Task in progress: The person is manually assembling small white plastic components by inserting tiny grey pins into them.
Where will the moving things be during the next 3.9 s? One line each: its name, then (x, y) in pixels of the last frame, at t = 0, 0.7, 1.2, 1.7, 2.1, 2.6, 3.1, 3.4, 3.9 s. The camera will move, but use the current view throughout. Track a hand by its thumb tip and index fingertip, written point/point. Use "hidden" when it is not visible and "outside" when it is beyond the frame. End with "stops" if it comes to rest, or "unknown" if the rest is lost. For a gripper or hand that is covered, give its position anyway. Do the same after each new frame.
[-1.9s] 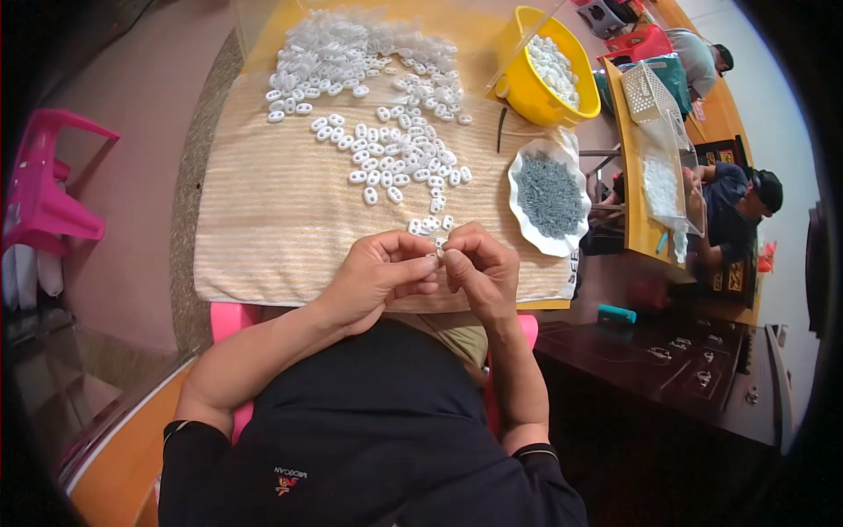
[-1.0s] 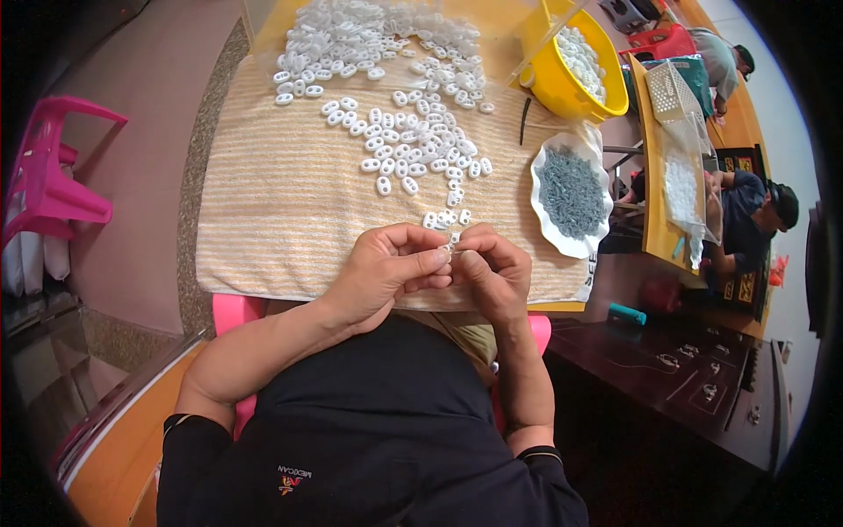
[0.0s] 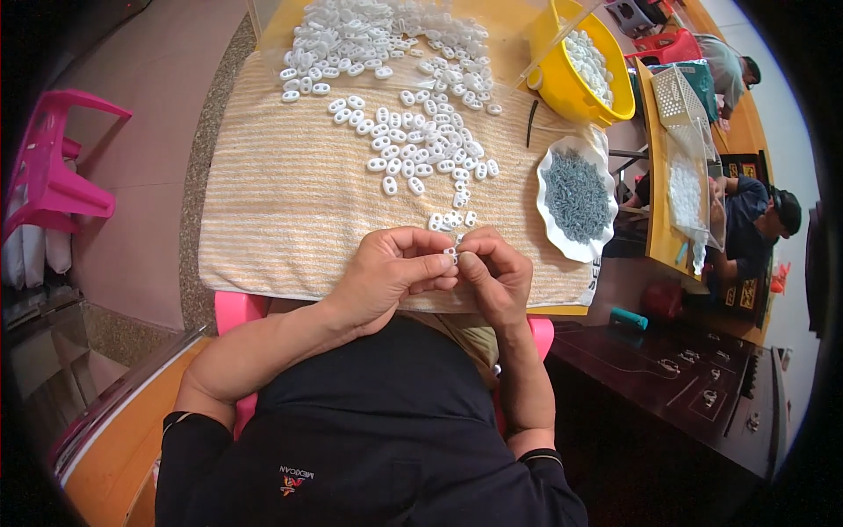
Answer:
small white plastic insert: (452, 256) (452, 258) (423, 211) (420, 207) (428, 219) stops
white oval two-hole plastic shell: hidden hidden hidden hidden (461, 224) (451, 228) (445, 235) stops
left hand: (443, 258)/(450, 248) (445, 264)/(451, 254) (415, 218)/(421, 205) (413, 213)/(419, 200) (420, 223)/(424, 209) (422, 225)/(427, 214) stops
right hand: (461, 258)/(460, 255) (460, 259)/(455, 260) (457, 236)/(457, 215) (449, 236)/(448, 221) (464, 233)/(460, 210) (456, 238)/(454, 222) (445, 246)/(444, 225) (444, 248)/(443, 227) (442, 255)/(443, 231)

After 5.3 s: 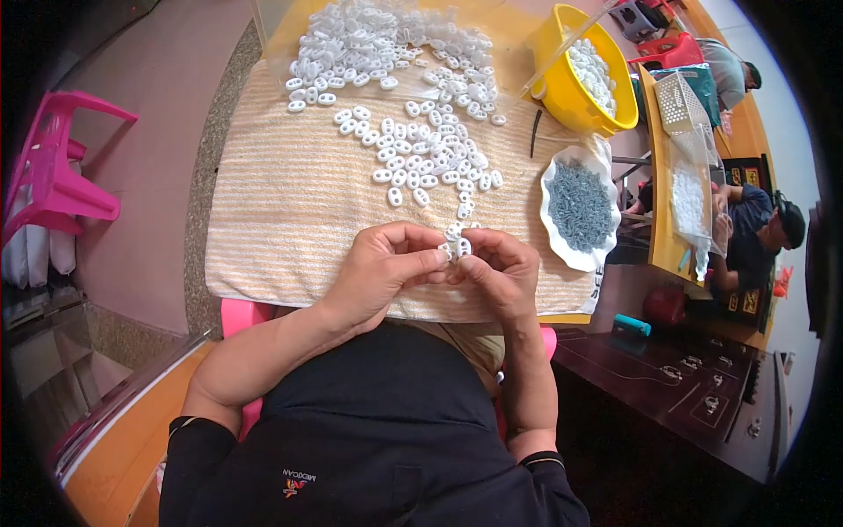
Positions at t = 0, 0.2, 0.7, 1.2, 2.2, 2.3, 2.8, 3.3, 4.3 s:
white oval two-hole plastic shell: (464, 248) (462, 248) (457, 252) (458, 254) (461, 268) (460, 271) (475, 254) hidden hidden
left hand: (438, 252)/(442, 243) (441, 254)/(444, 244) (443, 258)/(447, 248) (444, 258)/(448, 250) (452, 272)/(448, 266) (454, 276)/(450, 271) (450, 260)/(450, 261) (446, 252)/(448, 252) (439, 244)/(442, 244)
right hand: (463, 258)/(461, 233) (461, 260)/(460, 235) (458, 264)/(454, 240) (460, 265)/(455, 241) (459, 282)/(457, 257) (457, 286)/(457, 259) (473, 260)/(478, 254) (565, 124)/(572, 108) (473, 205)/(481, 199)

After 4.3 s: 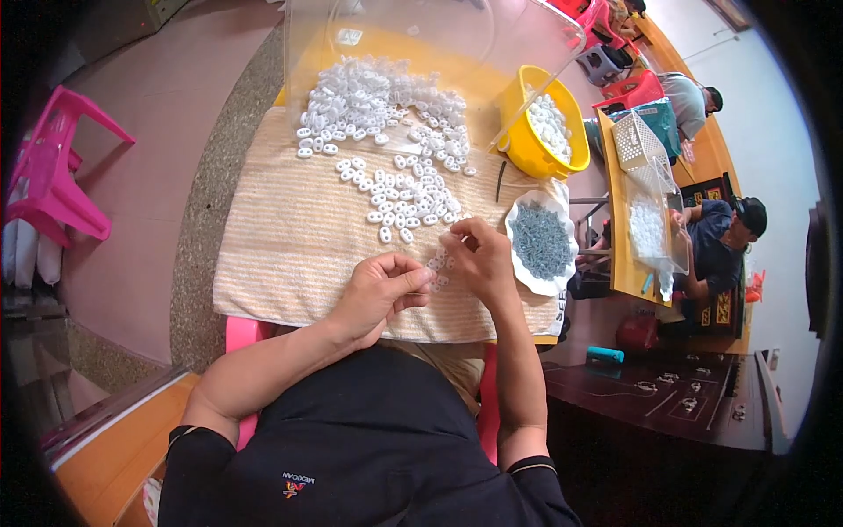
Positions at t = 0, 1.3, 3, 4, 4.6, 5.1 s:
small white plastic insert: hidden (433, 268) (436, 282) stops
left hand: (423, 273)/(425, 273) (422, 267)/(428, 255) (425, 283)/(430, 270) (425, 284)/(428, 276) stops
right hand: (449, 242)/(455, 237) (453, 269)/(447, 262) (434, 292)/(432, 275) (522, 258)/(524, 251) (525, 252)/(526, 252) (534, 250)/(536, 250)

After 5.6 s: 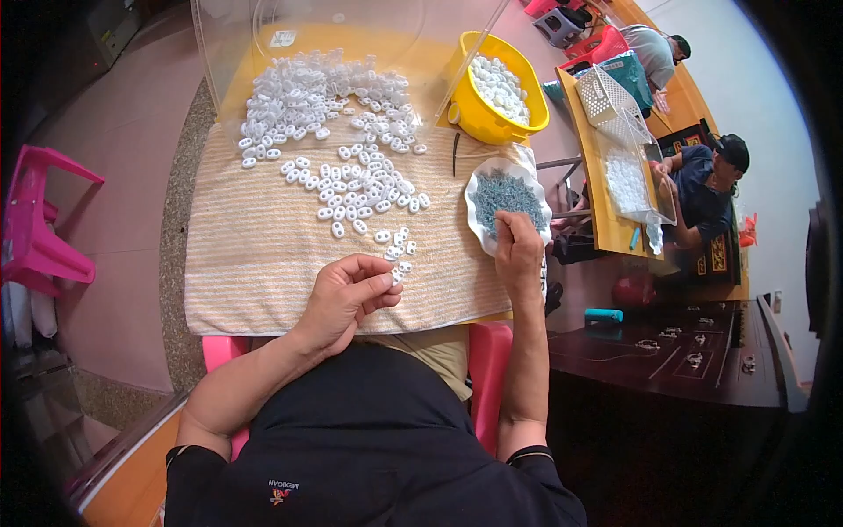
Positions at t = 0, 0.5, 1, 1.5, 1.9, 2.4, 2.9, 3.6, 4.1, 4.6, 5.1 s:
left hand: (386, 276)/(389, 269) (387, 278)/(391, 272) (390, 283)/(396, 273) (399, 287)/(406, 281) (395, 282)/(403, 284) (398, 286)/(400, 283) (395, 286)/(397, 281) stops
right hand: (502, 221)/(502, 215) (505, 224)/(504, 217) (500, 231)/(497, 225) (412, 278)/(403, 269) (409, 278)/(400, 270) (408, 278)/(404, 278) (406, 277)/(402, 280) (405, 278)/(403, 276) (405, 279)/(399, 275) (400, 275)/(392, 278) (403, 280)/(398, 282)

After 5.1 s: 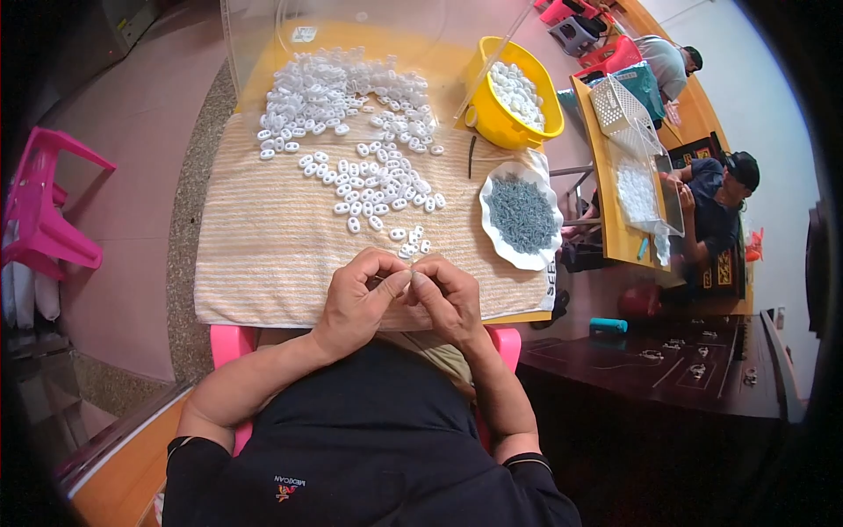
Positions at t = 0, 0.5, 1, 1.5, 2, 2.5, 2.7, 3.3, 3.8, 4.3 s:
right hand: (415, 278)/(411, 280) (415, 277)/(418, 271) (498, 234)/(501, 230) (430, 271)/(425, 287) (421, 278)/(412, 288) (416, 282)/(414, 279) (448, 263)/(448, 260) (472, 254)/(473, 242) (419, 280)/(416, 269) (428, 271)/(425, 265)

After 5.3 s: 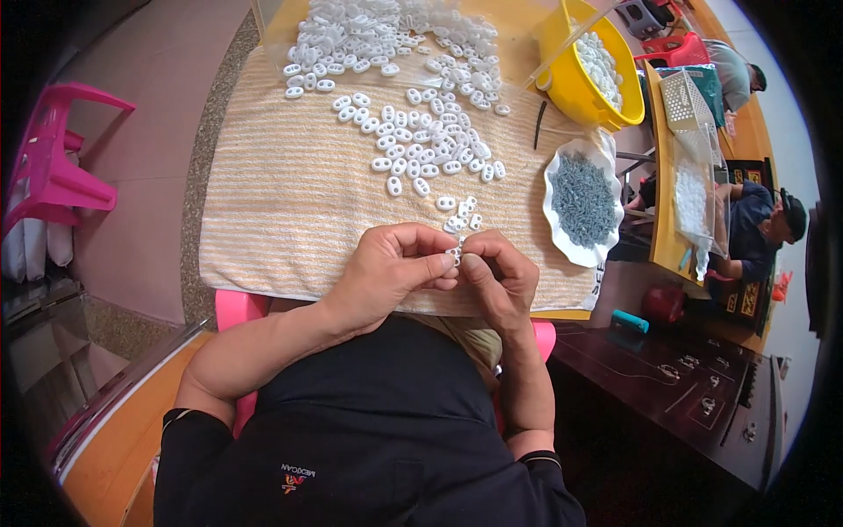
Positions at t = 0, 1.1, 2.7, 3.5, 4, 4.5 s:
small white plastic insert: (454, 256) (456, 258) (457, 266) (455, 252) (441, 229) (441, 227)
left hand: (447, 257)/(454, 245) (448, 261)/(456, 249) (451, 273)/(458, 260) (445, 253)/(453, 241) (432, 234)/(440, 219) (431, 231)/(438, 219)
right hand: (465, 260)/(465, 255) (466, 259)/(463, 258) (465, 267)/(465, 268) (482, 231)/(479, 225) (455, 214)/(455, 204) (498, 221)/(497, 207)

